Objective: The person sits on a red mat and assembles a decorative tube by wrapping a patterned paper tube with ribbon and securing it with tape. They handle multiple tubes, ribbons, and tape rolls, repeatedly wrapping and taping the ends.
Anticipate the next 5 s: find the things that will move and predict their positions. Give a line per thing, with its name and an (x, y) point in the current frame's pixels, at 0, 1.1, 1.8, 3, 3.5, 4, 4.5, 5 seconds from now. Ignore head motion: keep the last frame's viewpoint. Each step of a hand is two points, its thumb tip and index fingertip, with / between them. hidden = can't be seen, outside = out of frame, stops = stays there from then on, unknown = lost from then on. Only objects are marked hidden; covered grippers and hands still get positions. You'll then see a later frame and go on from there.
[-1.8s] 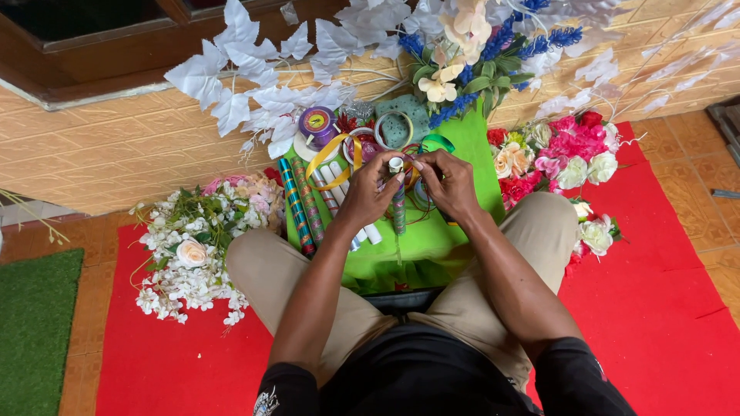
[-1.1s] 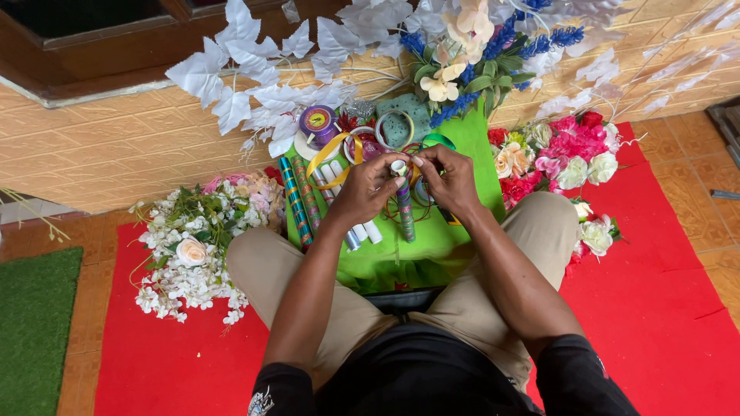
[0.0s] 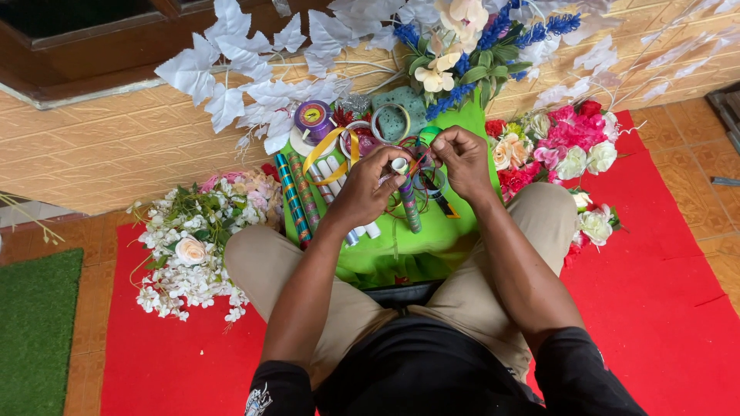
patterned paper tube with purple ribbon band: (408, 199) (395, 164) (402, 151) (406, 181) (414, 193) (390, 200) (393, 228) (421, 218)
thin red string: (421, 191) (390, 195) (381, 186) (400, 209) (400, 209) (413, 201) (417, 181) (392, 199)
left hand: (404, 176)/(411, 159) (379, 156)/(378, 141) (356, 146)/(349, 135) (385, 175)/(381, 156) (391, 185)/(387, 165) (373, 180)/(375, 161) (380, 188)/(386, 171) (386, 190)/(391, 171)
right hand: (435, 140)/(436, 147) (393, 190)/(388, 189) (374, 200)/(377, 175) (388, 169)/(384, 167) (390, 165)/(392, 163) (398, 162)/(404, 163) (409, 146)/(409, 146) (390, 177)/(387, 178)

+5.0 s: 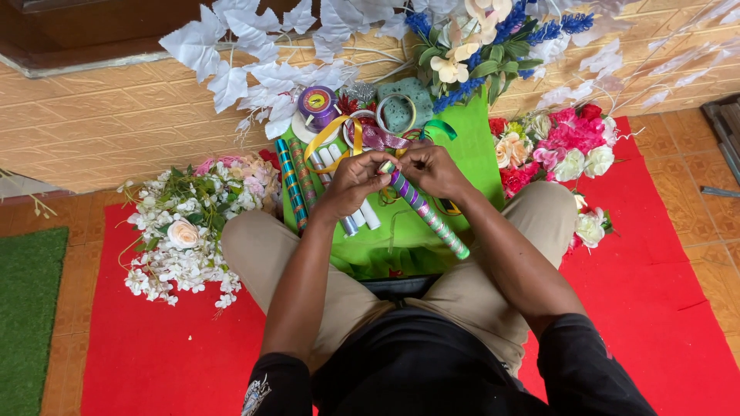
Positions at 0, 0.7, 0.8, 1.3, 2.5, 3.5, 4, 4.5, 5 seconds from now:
patterned paper tube with purple ribbon band: (424, 210) (412, 200) (413, 200) (417, 195) (417, 197) (420, 202) (420, 201) (426, 195) (423, 196)
thin red string: (397, 191) (398, 201) (398, 201) (398, 203) (399, 231) (399, 233) (399, 233) (397, 231) (392, 226)
left hand: (391, 180)/(397, 162) (382, 176)/(380, 158) (383, 177)/(381, 159) (382, 177)/(377, 164) (388, 177)/(378, 173) (385, 180)/(382, 182) (381, 179)/(382, 183) (388, 188)/(387, 179) (383, 181)/(382, 182)
right hand: (395, 168)/(391, 169) (394, 188)/(381, 164) (395, 189)/(382, 166) (399, 185)/(389, 160) (397, 190)/(390, 158) stops

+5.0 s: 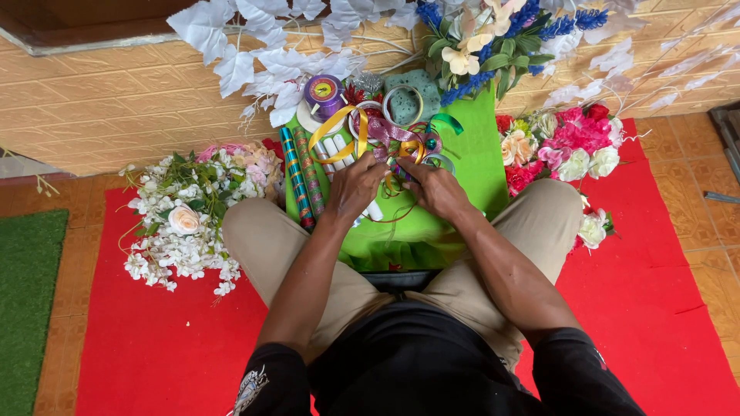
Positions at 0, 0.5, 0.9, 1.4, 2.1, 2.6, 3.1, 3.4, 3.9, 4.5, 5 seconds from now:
thin red string: (395, 217) (393, 221) (389, 228) (388, 228) (388, 228) (386, 228) (391, 225) (397, 215) (398, 208) (388, 201) (382, 200)
right hand: (406, 183)/(399, 160) (404, 195)/(391, 178) (402, 197)/(389, 178) (398, 192)/(387, 168) (399, 188)/(388, 171) (396, 189)/(383, 173) (405, 174)/(396, 154) (410, 171)/(406, 150) (406, 178)/(399, 155) (402, 191)/(393, 177) (401, 197)/(388, 177)

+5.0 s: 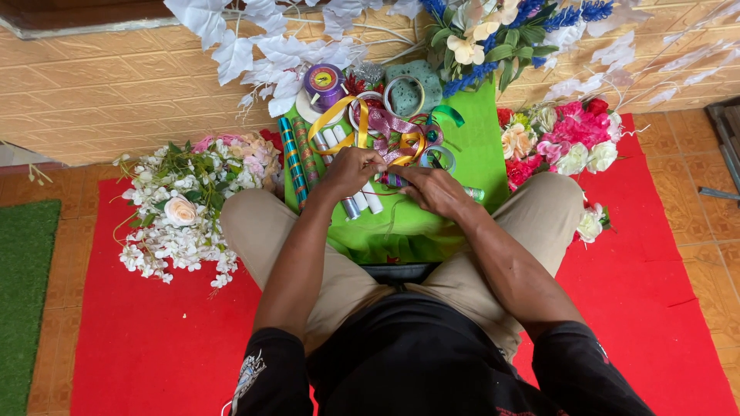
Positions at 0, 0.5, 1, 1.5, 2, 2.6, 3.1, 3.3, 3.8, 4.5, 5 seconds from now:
thin red string: (382, 193) (374, 193) (377, 193) (376, 193) (388, 184) (388, 176) (388, 180) (386, 181) (385, 167) (386, 167) (392, 168)
left hand: (385, 166)/(387, 169) (378, 158)/(381, 164) (377, 153)/(380, 159) (379, 157)/(383, 159) (384, 170)/(387, 167) (385, 160)/(385, 164) (388, 170)/(381, 172) (385, 169)/(381, 172) (381, 161)/(381, 163) (383, 159)/(385, 158) (390, 160)/(387, 154)
right hand: (401, 189)/(388, 169) (397, 187)/(382, 171) (397, 181)/(385, 159) (398, 178)/(386, 155) (404, 170)/(398, 143) (405, 175)/(400, 154) (402, 186)/(396, 169) (399, 188)/(392, 174) (396, 185)/(390, 171) (404, 173)/(400, 153) (409, 168)/(406, 146)

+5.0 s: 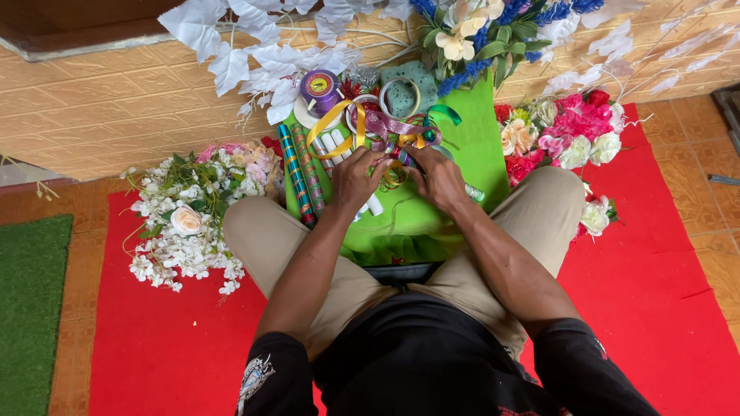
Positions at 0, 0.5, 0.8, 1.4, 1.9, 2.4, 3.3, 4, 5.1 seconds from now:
thin red string: (390, 169) (390, 171) (394, 172) (389, 176) (389, 175) (392, 177) (375, 181) (387, 161) (388, 168)
left hand: (388, 161)/(385, 155) (387, 158)/(384, 158) (392, 165)/(391, 161) (390, 160)/(392, 160) (392, 159)/(395, 160) (394, 165)/(397, 167) (379, 158)/(381, 154) (382, 157)/(385, 153) (384, 163)/(385, 165)
right hand: (407, 168)/(403, 146) (406, 172)/(401, 150) (408, 172)/(403, 149) (402, 183)/(395, 164) (403, 183)/(395, 165) (402, 182)/(396, 168) (397, 185)/(388, 171) (407, 164)/(407, 147) (407, 180)/(403, 163)

